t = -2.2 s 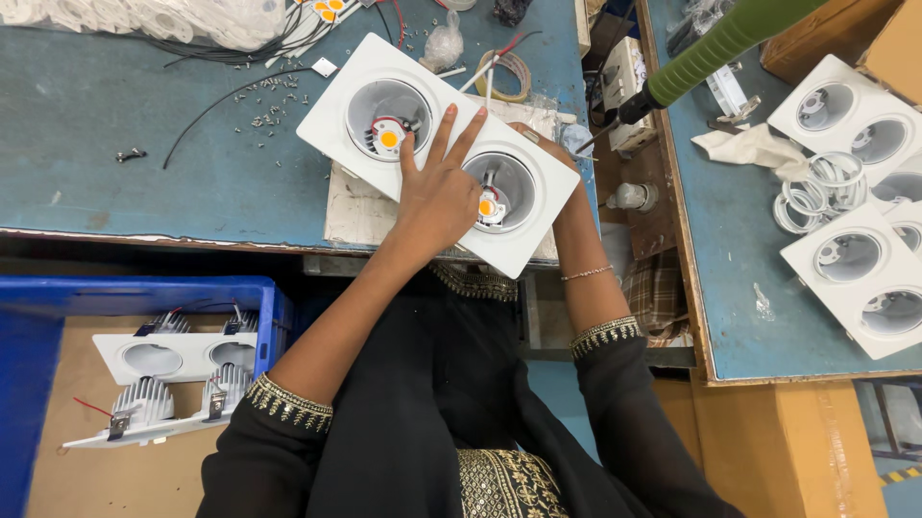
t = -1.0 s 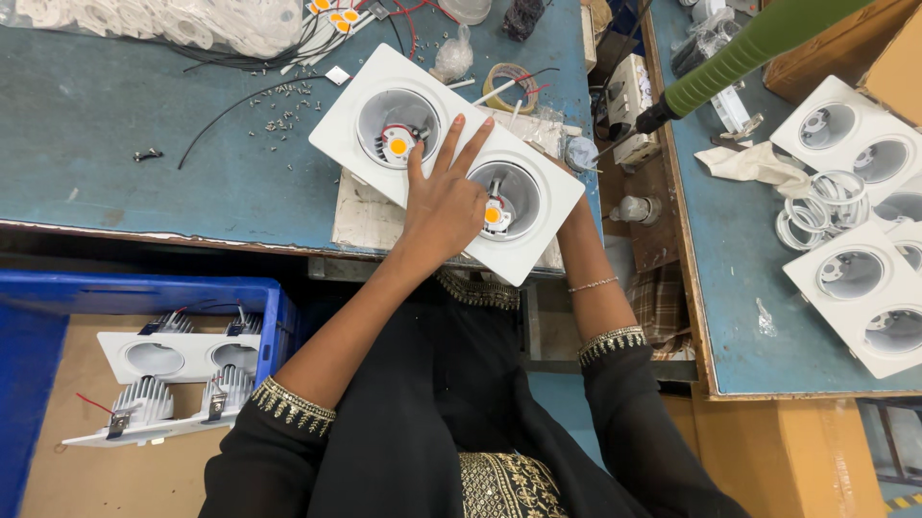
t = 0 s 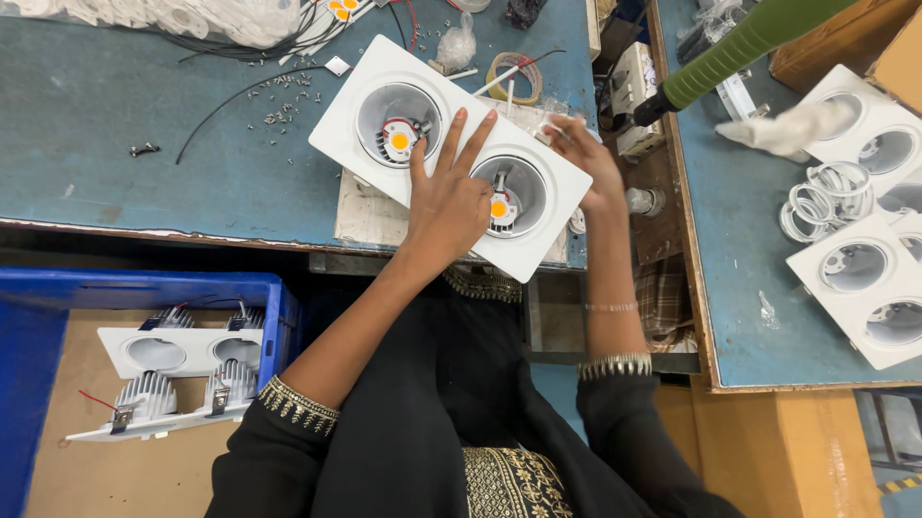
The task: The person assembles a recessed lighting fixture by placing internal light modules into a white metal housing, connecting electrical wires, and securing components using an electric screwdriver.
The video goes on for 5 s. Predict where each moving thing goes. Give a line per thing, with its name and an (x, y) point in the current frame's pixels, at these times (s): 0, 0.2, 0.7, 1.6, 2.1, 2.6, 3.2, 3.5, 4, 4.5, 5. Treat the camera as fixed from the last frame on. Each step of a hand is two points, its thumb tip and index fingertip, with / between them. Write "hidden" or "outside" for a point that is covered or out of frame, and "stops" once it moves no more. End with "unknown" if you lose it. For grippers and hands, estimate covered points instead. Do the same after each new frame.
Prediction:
small black clamp with screws: (144, 150) (144, 150) (144, 150) (144, 150) (111, 154) (157, 127) (533, 163) (535, 166) stops
left hand: (484, 192)/(479, 205) (486, 195)/(480, 208) (490, 192)/(484, 200) (173, 135)/(147, 108) (157, 146)/(148, 132) (160, 125)/(156, 118) (529, 164)/(532, 155) (527, 168)/(525, 159) (523, 172)/(522, 162) stops
right hand: (574, 117)/(550, 121) (580, 159)/(573, 154) (528, 204)/(514, 192) (548, 204)/(515, 192) (541, 207)/(513, 194) (537, 206)/(512, 193) (534, 190)/(544, 162) (538, 175)/(534, 162) stops

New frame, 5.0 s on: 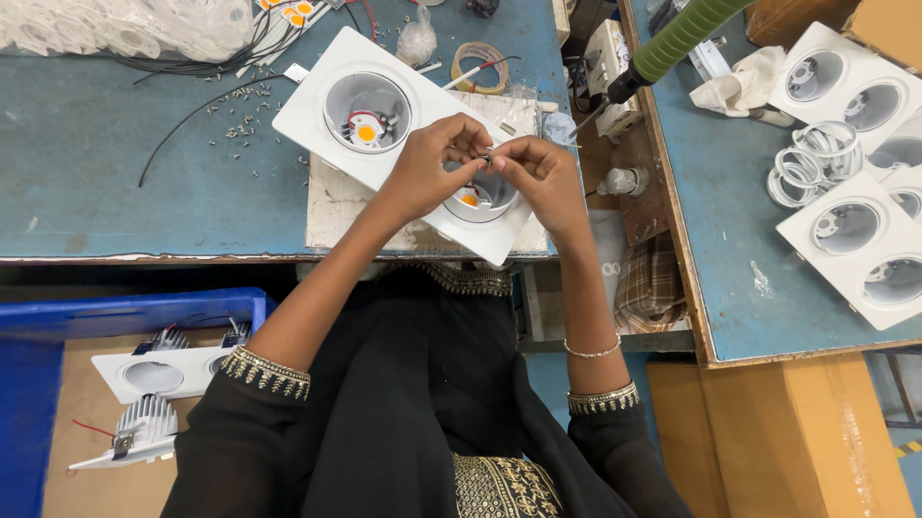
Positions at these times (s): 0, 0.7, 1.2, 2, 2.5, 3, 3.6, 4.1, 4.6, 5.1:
green electric screwdriver: (677, 37) (677, 37) (677, 37) (677, 37) (677, 37) (677, 37) (677, 37) (677, 37) (708, 58) (677, 27)
small black clamp with screws: (487, 157) (479, 151) (475, 138) (464, 130) (462, 130) (466, 138) (469, 143) (471, 158) (469, 173) (474, 160)
left hand: (482, 162)/(484, 145) (478, 156)/(471, 151) (473, 147)/(464, 143) (470, 146)/(460, 133) (457, 140)/(453, 135) (457, 149)/(457, 138) (462, 153)/(461, 139) (467, 171)/(463, 160) (458, 179)/(459, 172) (466, 168)/(463, 163)
right hand: (498, 162)/(496, 156) (486, 156)/(485, 149) (484, 136)/(486, 134) (473, 129)/(480, 133) (484, 133)/(485, 128) (478, 139)/(477, 133) (479, 149)/(482, 146) (600, 80)/(632, 72) (750, 63)/(701, 3) (585, 185)/(578, 185)

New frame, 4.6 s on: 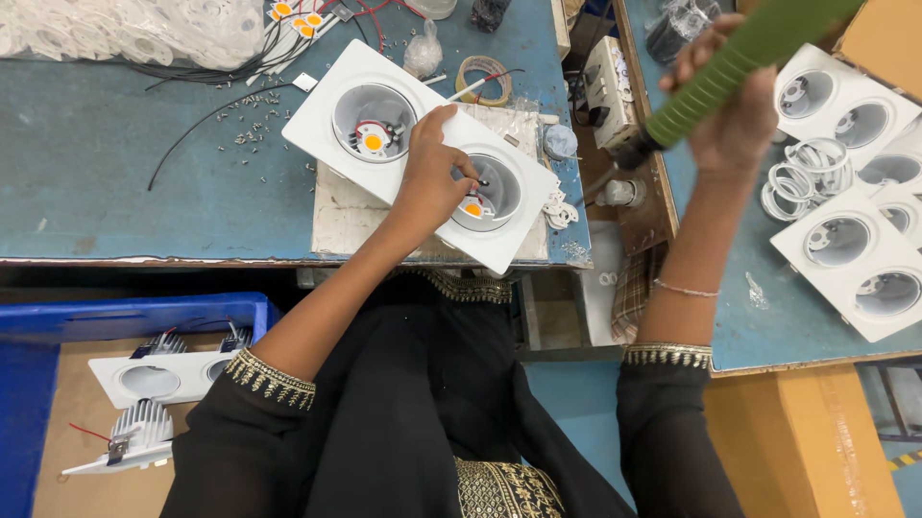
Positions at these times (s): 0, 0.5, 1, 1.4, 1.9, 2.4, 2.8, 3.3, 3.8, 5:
green electric screwdriver: (720, 78) (702, 53) (702, 53) (702, 53) (702, 53) (716, 88) (797, 145) (628, 83) (542, 71) (596, 97)
bunch of white plastic LED holders: (559, 213) (562, 212) (570, 247) stops
right hand: (759, 82)/(711, 26) (592, 196)/(585, 196) (506, 195)/(530, 176) (501, 202)/(533, 174) (502, 205)/(532, 181) (749, 84)/(725, 58) outside/(821, 81) (712, 108)/(646, 56) (656, 90)/(601, 51) (652, 70)/(602, 44)

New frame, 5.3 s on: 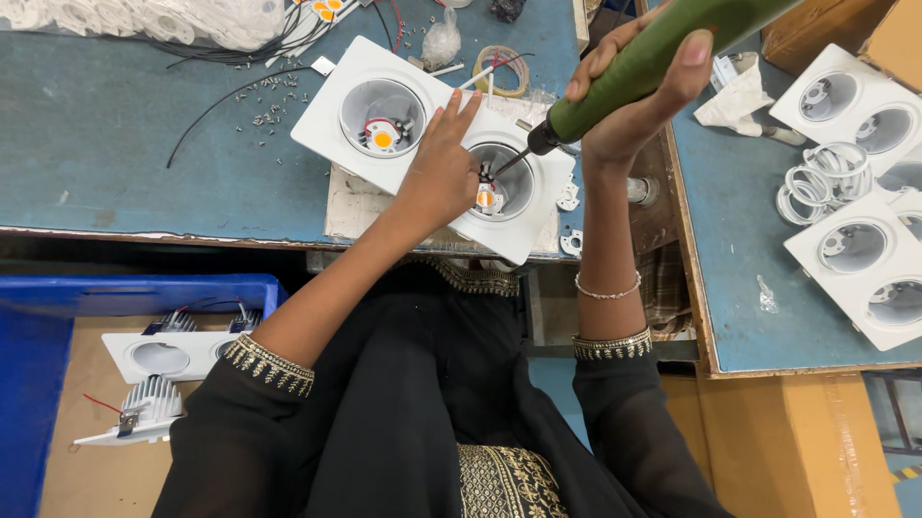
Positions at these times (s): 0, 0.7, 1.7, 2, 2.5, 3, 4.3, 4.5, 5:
green electric screwdriver: (655, 55) (670, 66) (685, 62) (701, 53) (707, 47) (730, 67) (668, 26) stops
left hand: (472, 170)/(464, 182) (473, 177)/(463, 194) (476, 154)/(476, 146) (478, 163)/(478, 153) (480, 158)/(479, 157) (480, 162)/(481, 165) (483, 164)/(482, 164) (480, 159)/(481, 163) (478, 168)/(479, 173)
right hand: (708, 57)/(645, 23) (721, 73)/(652, 35) (738, 67)/(667, 30) (740, 66)/(671, 31) (727, 79)/(658, 51) (821, 102)/(699, 61) (502, 167)/(499, 165) (499, 172)/(498, 167) (496, 177)/(499, 173)

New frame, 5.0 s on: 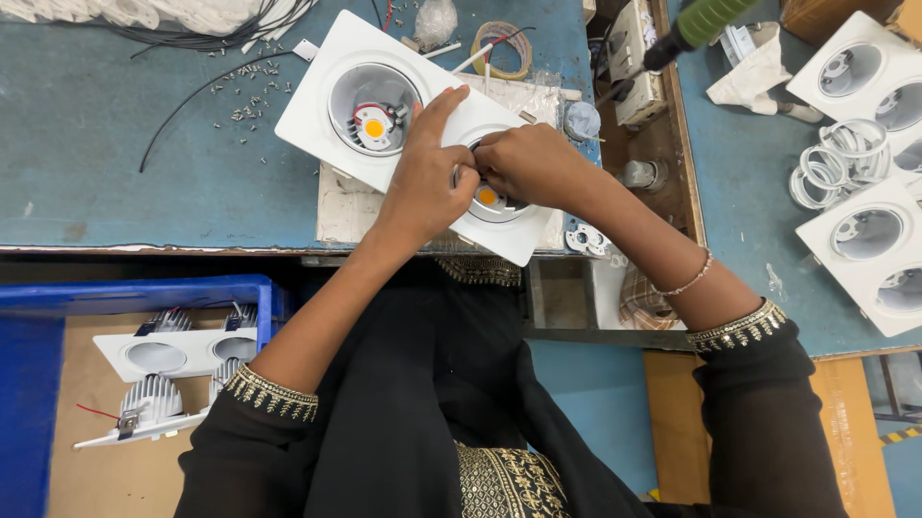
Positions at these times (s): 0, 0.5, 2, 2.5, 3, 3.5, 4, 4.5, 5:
left hand: (466, 171)/(468, 175) (471, 182)/(462, 191) (473, 181)/(455, 192) (474, 181)/(459, 192) (474, 178)/(465, 190) (473, 181)/(457, 195) (473, 181)/(457, 195) (474, 182)/(461, 193) (475, 182)/(456, 200)

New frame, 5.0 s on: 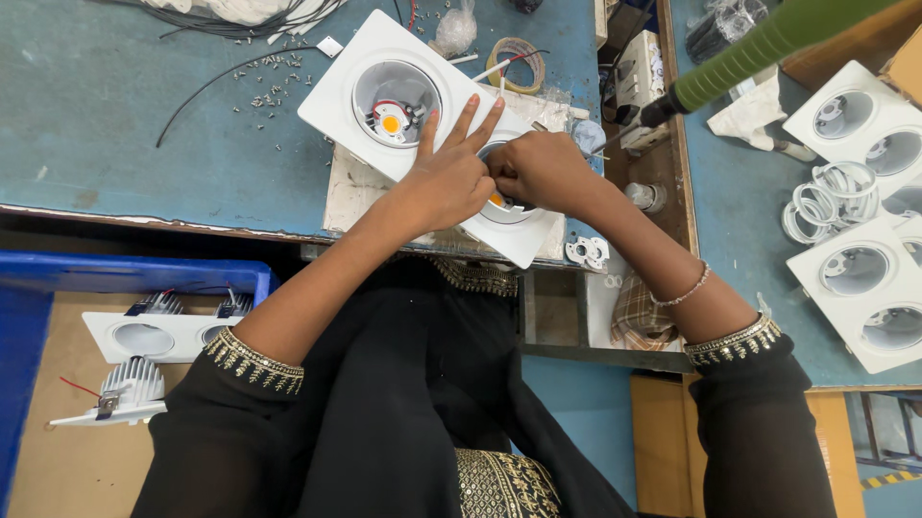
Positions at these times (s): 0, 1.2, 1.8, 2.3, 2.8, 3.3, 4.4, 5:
green electric screwdriver: (749, 50) (749, 50) (897, 157) (845, 83) (734, 46) (725, 40) (636, 42) (607, 38)
left hand: (485, 183)/(464, 200) (483, 184)/(462, 204) (485, 185)/(461, 205) (486, 186)/(465, 207) (485, 187)/(469, 206) (485, 186)/(470, 204) (479, 182)/(492, 137) (481, 181)/(484, 139)
right hand: (497, 184)/(498, 178) (771, 82)/(875, 81) outside/(899, 96) (890, 144)/(782, 63) (744, 93)/(675, 50) (744, 94)/(671, 53) (685, 18)/(607, 11) outside/(579, 28)

